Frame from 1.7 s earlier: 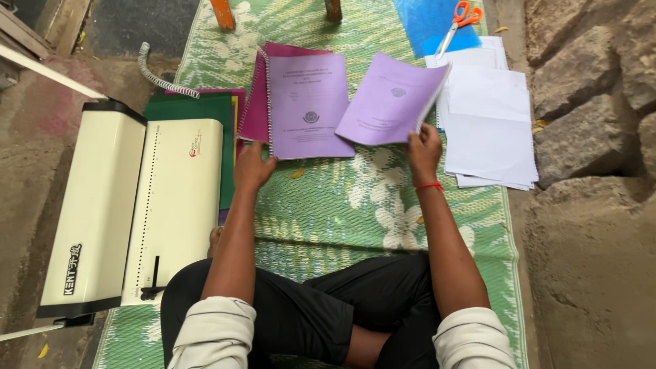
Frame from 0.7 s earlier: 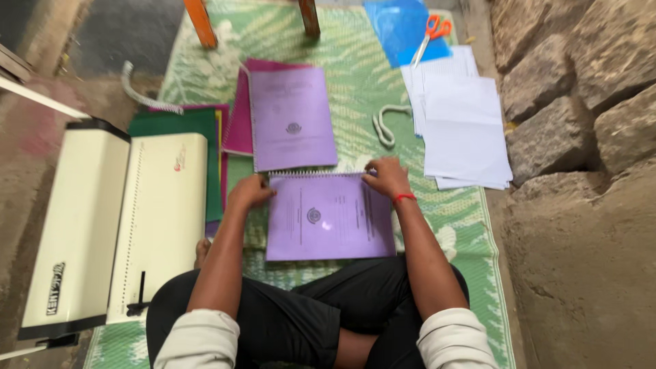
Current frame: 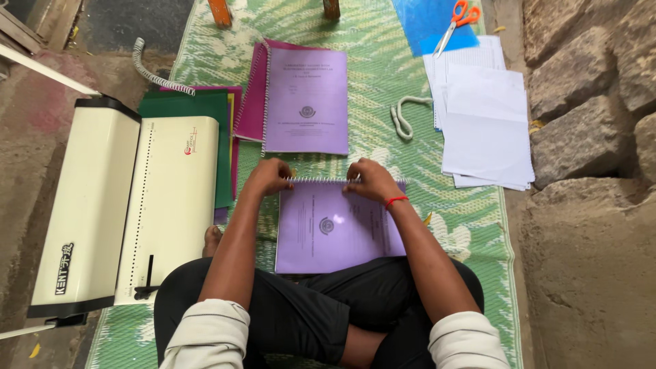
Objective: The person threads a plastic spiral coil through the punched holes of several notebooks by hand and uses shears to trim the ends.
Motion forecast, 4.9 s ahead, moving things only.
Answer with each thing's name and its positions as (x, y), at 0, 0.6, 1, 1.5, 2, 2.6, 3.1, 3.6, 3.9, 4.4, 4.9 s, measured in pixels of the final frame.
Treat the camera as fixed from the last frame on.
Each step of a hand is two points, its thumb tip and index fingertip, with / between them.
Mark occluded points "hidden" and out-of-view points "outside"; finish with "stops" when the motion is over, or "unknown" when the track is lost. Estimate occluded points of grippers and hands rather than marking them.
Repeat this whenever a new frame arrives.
left hand: (292, 188)/(290, 176) (289, 184)/(291, 170) (287, 170)/(289, 161) (289, 172)/(295, 160) (300, 181)/(297, 176) (308, 177)/(312, 176) (307, 179)/(312, 176) (310, 178)/(312, 176) (302, 164)/(301, 151) (250, 112)/(243, 112) (315, 178)/(315, 164)
right hand: (345, 190)/(351, 180) (343, 186)/(346, 177) (347, 175)/(350, 173) (342, 176)/(346, 174) (335, 176)/(341, 175) (333, 171)/(340, 175) (323, 177)/(327, 166) (326, 173)/(325, 165) (328, 177)/(322, 164) (328, 179)/(322, 165) (324, 177)/(328, 169)

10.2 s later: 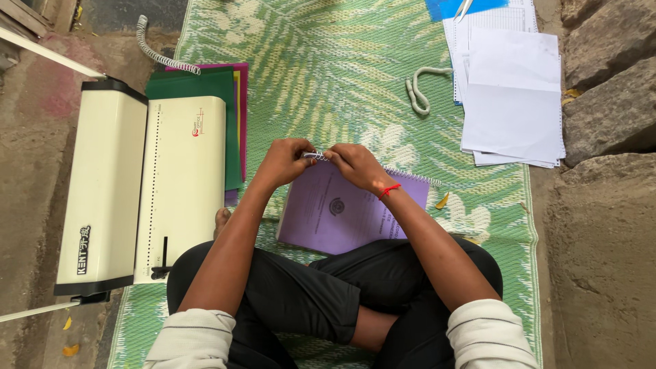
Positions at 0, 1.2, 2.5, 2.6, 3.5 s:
purple spiral-bound notebook: (351, 206) (346, 209) (346, 211) (346, 211) (331, 217)
left hand: (313, 161)/(314, 153) (297, 160)/(299, 150) (295, 163)/(297, 153) (297, 165)/(297, 154) (298, 157)/(299, 147)
right hand: (328, 154)/(330, 156) (327, 165)/(332, 162) (329, 172)/(334, 155) (332, 163)/(335, 164) (332, 169)/(335, 167)

